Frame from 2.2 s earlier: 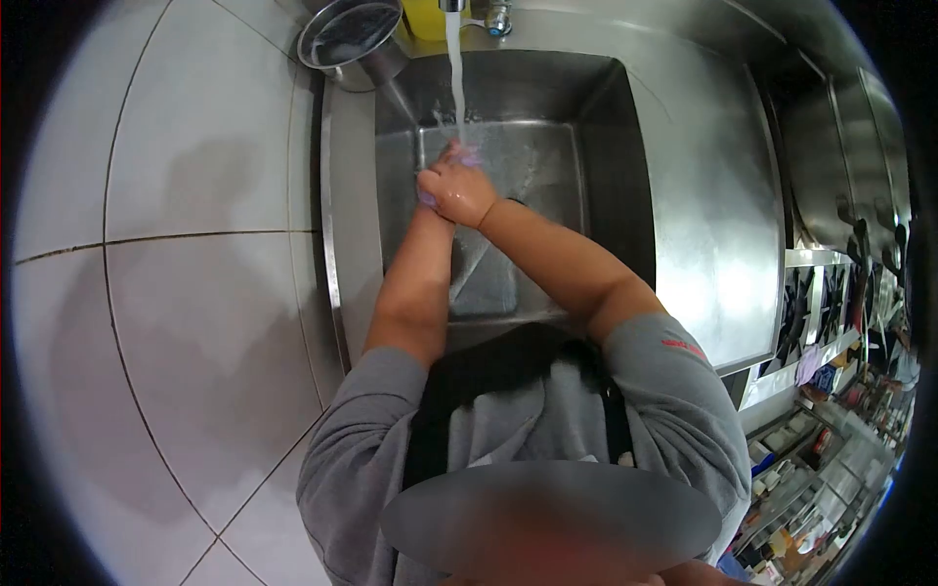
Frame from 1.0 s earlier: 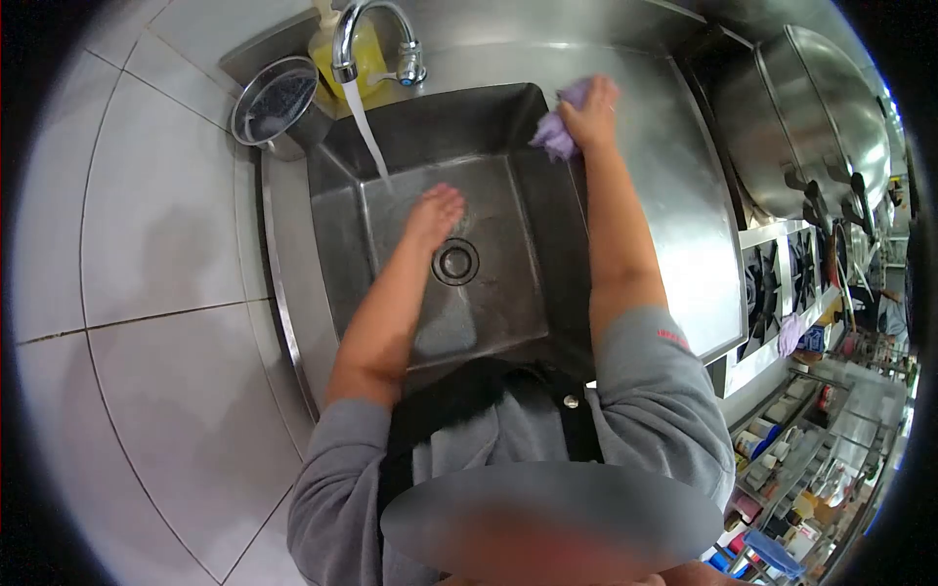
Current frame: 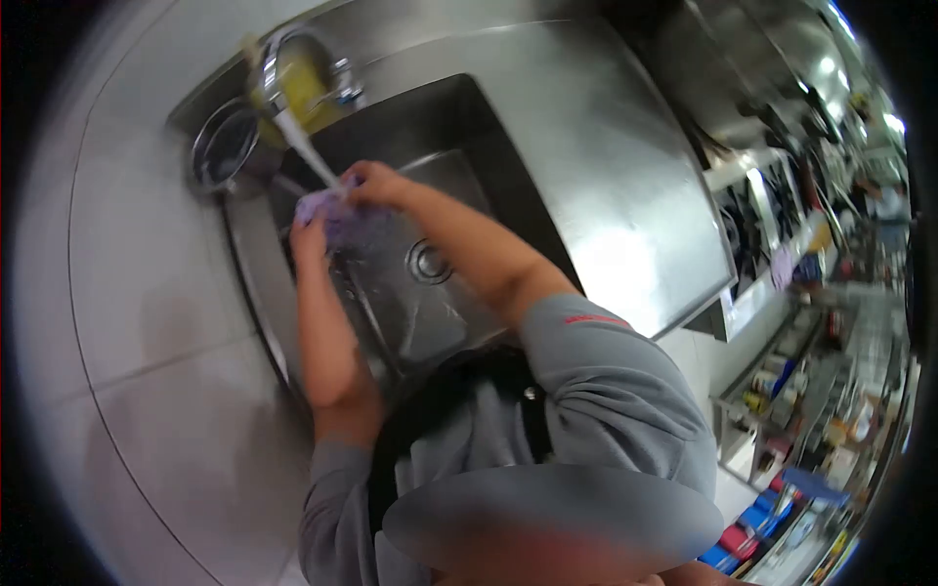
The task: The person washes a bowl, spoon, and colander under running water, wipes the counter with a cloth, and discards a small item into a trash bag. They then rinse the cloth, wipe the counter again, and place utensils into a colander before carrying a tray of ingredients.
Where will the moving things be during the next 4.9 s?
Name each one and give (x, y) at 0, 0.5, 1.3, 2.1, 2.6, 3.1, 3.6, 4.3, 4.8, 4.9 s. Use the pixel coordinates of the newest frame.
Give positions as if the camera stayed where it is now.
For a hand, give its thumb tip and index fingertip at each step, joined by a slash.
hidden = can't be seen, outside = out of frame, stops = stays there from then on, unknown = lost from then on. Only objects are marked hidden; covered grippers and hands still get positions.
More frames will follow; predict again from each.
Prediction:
purple cloth: (334, 214) (339, 220) (341, 217) (422, 229) (401, 247) (407, 275) (404, 244) (402, 248) (430, 319) (438, 296)
left hand: (324, 207)/(322, 200) (335, 205)/(335, 192) (319, 192)/(334, 190) (396, 192)/(414, 206) (378, 213)/(392, 211) (387, 242)/(402, 238) (369, 224)/(384, 236) (402, 260)/(400, 256) (405, 246)/(423, 258) (403, 233)/(415, 242)
right hand: (348, 202)/(342, 181) (352, 213)/(333, 189) (343, 218)/(333, 206) (426, 232)/(427, 227) (401, 255)/(401, 219) (419, 305)/(401, 302) (410, 219)/(411, 214) (365, 220)/(378, 204) (433, 370)/(408, 371) (446, 343)/(426, 338)

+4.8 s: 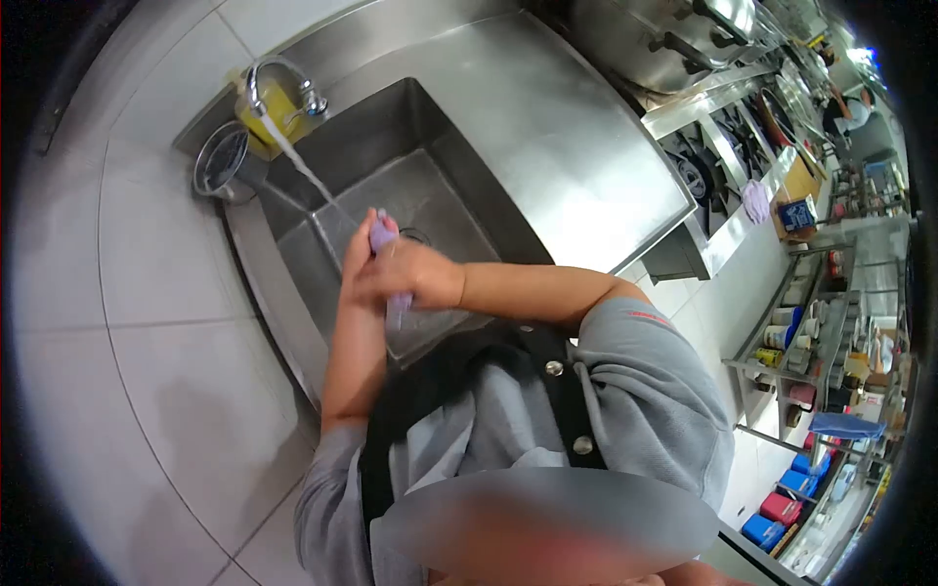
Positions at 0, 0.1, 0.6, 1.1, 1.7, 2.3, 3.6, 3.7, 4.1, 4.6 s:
purple cloth: (388, 258) (390, 245) (412, 284) (409, 282) (668, 270) (658, 166) (558, 259) (521, 317) (316, 401) (407, 283)
left hand: (367, 209)/(382, 217) (364, 198)/(374, 204) (363, 202)/(380, 236) (361, 263)/(378, 262) (455, 291)/(443, 280) (348, 320)/(320, 298) (323, 330)/(291, 315) (329, 332)/(296, 319) (335, 409)/(318, 394) (370, 376)/(364, 359)
right hand: (390, 294)/(365, 290) (394, 262)/(374, 254) (403, 186)/(396, 189) (388, 222)/(395, 214) (594, 171)/(607, 159) (614, 172)/(614, 146) (591, 269)/(556, 256) (548, 318)/(509, 322) (326, 398)/(298, 393) (387, 235)/(374, 229)

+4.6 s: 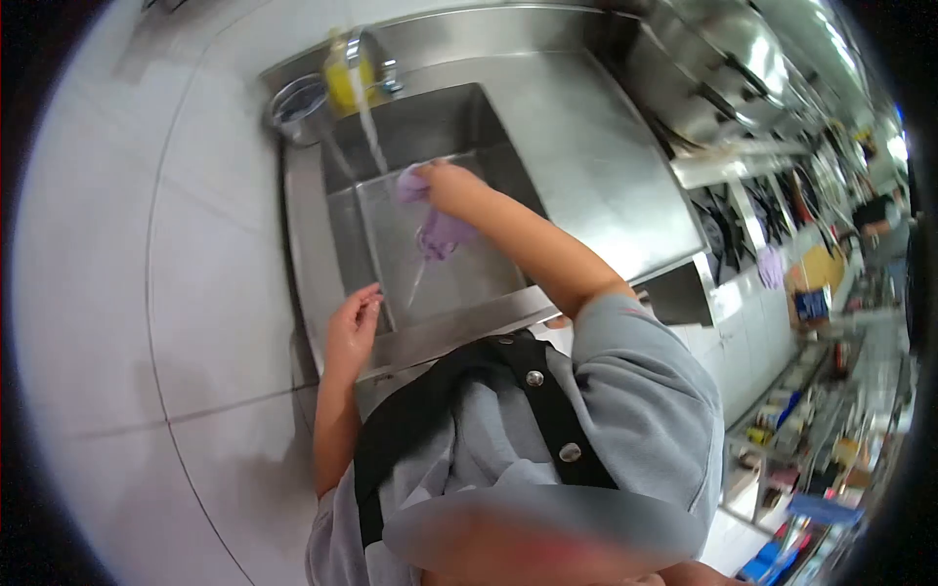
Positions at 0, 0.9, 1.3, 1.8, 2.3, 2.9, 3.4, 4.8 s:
purple cloth: (438, 217) (602, 225) (642, 214) (666, 219) (651, 223) (673, 219) stops
chrome faucet handle: (390, 84) (390, 84) (397, 78) (436, 68) hidden hidden hidden hidden
left hand: (376, 304)/(375, 289) (468, 104)/(443, 107) (381, 67)/(367, 73) (489, 74)/(467, 61) (663, 235)/(660, 203) (750, 414)/(750, 413) (745, 357)/(746, 352) (827, 340)/(827, 339)
right hand: (428, 195)/(418, 188) (604, 242)/(600, 204) (644, 226)/(660, 202) (658, 231)/(670, 215) (750, 361)/(750, 360) (774, 452)/(773, 451) (739, 463)/(735, 465) (818, 394)/(816, 394)

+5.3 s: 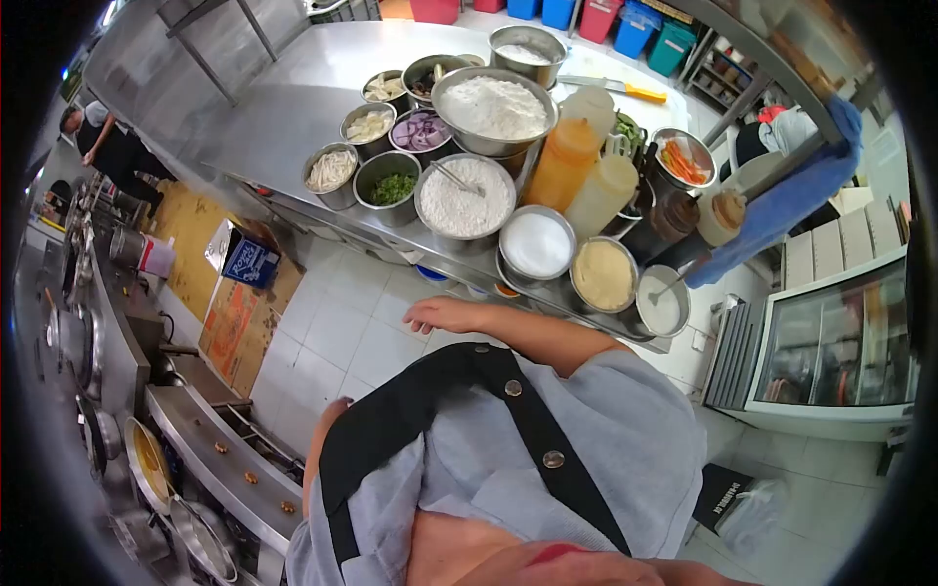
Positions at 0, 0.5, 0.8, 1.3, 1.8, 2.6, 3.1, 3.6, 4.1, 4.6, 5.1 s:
purple cloth: outside outside outside outside outside outside outside (587, 502) (490, 425) (549, 404) (561, 407)
left hand: (355, 411)/(346, 394) (268, 194)/(262, 178) (290, 152)/(285, 132) (287, 88)/(291, 75) (242, 95)/(238, 85) (410, 419)/(424, 438) (467, 484)/(483, 495) (417, 370)/(430, 367) (382, 301)/(394, 297) (478, 319)/(483, 312) (512, 252)/(509, 252)
right hand: (412, 317)/(410, 322) (457, 296)/(467, 302) (398, 276)/(410, 289) (345, 358)/(352, 362) (359, 359)/(369, 357) outside outside (601, 550)/(619, 524) (483, 385)/(499, 364) (529, 375)/(531, 369) (539, 402)/(554, 378)

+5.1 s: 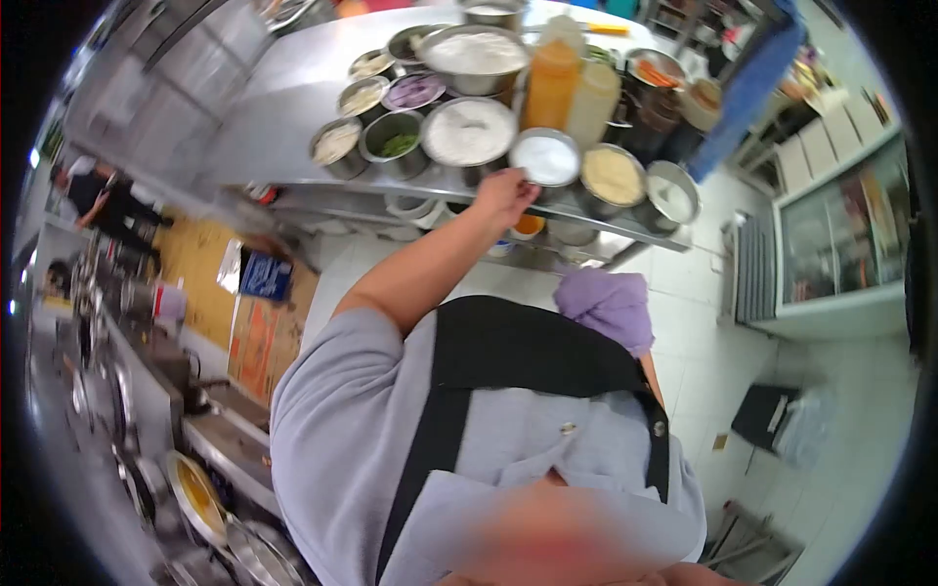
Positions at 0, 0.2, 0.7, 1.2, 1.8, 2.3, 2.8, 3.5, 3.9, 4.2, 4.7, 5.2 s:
purple cloth: (607, 306) (610, 296) (586, 254) (552, 267) (576, 222) (573, 290) (436, 260) (346, 211) (415, 232) (562, 308) (593, 285) (647, 316)
steel container of white granules: (544, 161) (544, 162) (544, 175) (542, 202) (547, 263) (530, 255) (398, 214) (242, 129) (303, 120) stops
left hand: (523, 171)/(522, 172) (530, 169)/(527, 169) (529, 180)/(524, 177) (520, 221)/(516, 215) (516, 253)/(513, 247) (498, 256)/(494, 249) (362, 229)/(368, 219) (230, 144)/(228, 146) (291, 128)/(291, 130) (276, 129)/(277, 134) (565, 281)/(564, 263) (591, 173)/(589, 176)
right hand: (585, 305)/(592, 278) (588, 296)/(591, 267) (562, 249)/(566, 227) (528, 261)/(539, 248) (545, 253)/(527, 226) (537, 242)/(518, 240) (396, 257)/(406, 215) (344, 218)/(340, 202) (412, 221)/(411, 217) (550, 277)/(558, 275) (557, 274)/(580, 246) (627, 285)/(630, 288)

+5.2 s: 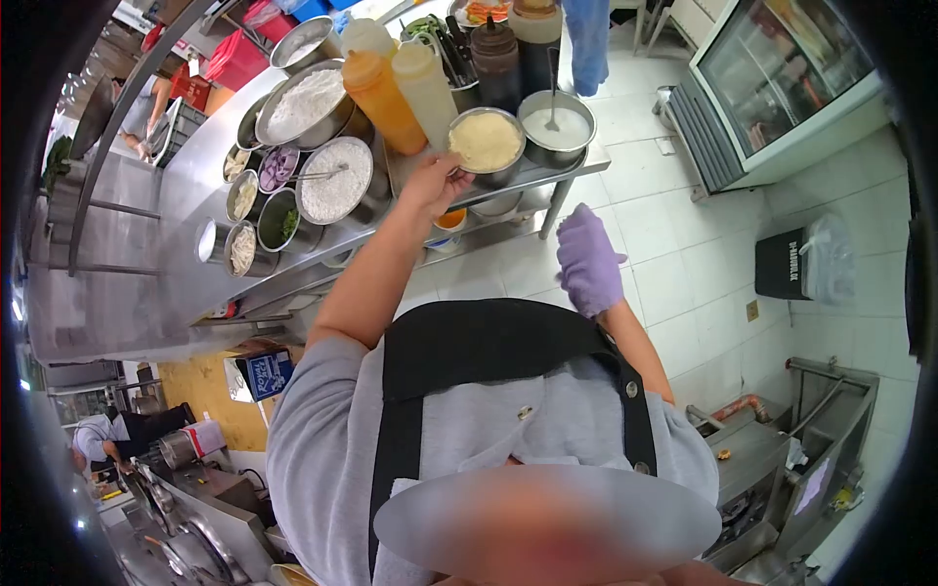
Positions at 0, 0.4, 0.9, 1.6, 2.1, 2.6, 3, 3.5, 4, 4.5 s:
purple cloth: (588, 262) (529, 246) (471, 240) (432, 235) (468, 286) (436, 290) (429, 303) (453, 295) (477, 235) (441, 302)
steel container of yellow powder: (485, 144) (466, 146) (425, 188) (415, 292) (414, 294) (397, 244) (391, 260) (407, 257) (407, 262) (393, 245)
left hand: (459, 154)/(459, 156) (448, 172)/(441, 171) (408, 223)/(398, 215) (374, 293)/(376, 280) (379, 278)/(378, 269) (355, 273)/(365, 244) (357, 289)/(357, 244) (374, 279)/(370, 273) (364, 273)/(360, 266) (347, 264)/(345, 256)
right hand: (552, 241)/(560, 241) (516, 240)/(508, 223) (450, 192)/(452, 169) (398, 238)/(398, 243) (411, 241)/(399, 264) (400, 248)/(393, 238) (380, 295)/(379, 251) (407, 300)/(416, 253) (415, 250)/(404, 242) (396, 261)/(383, 245)

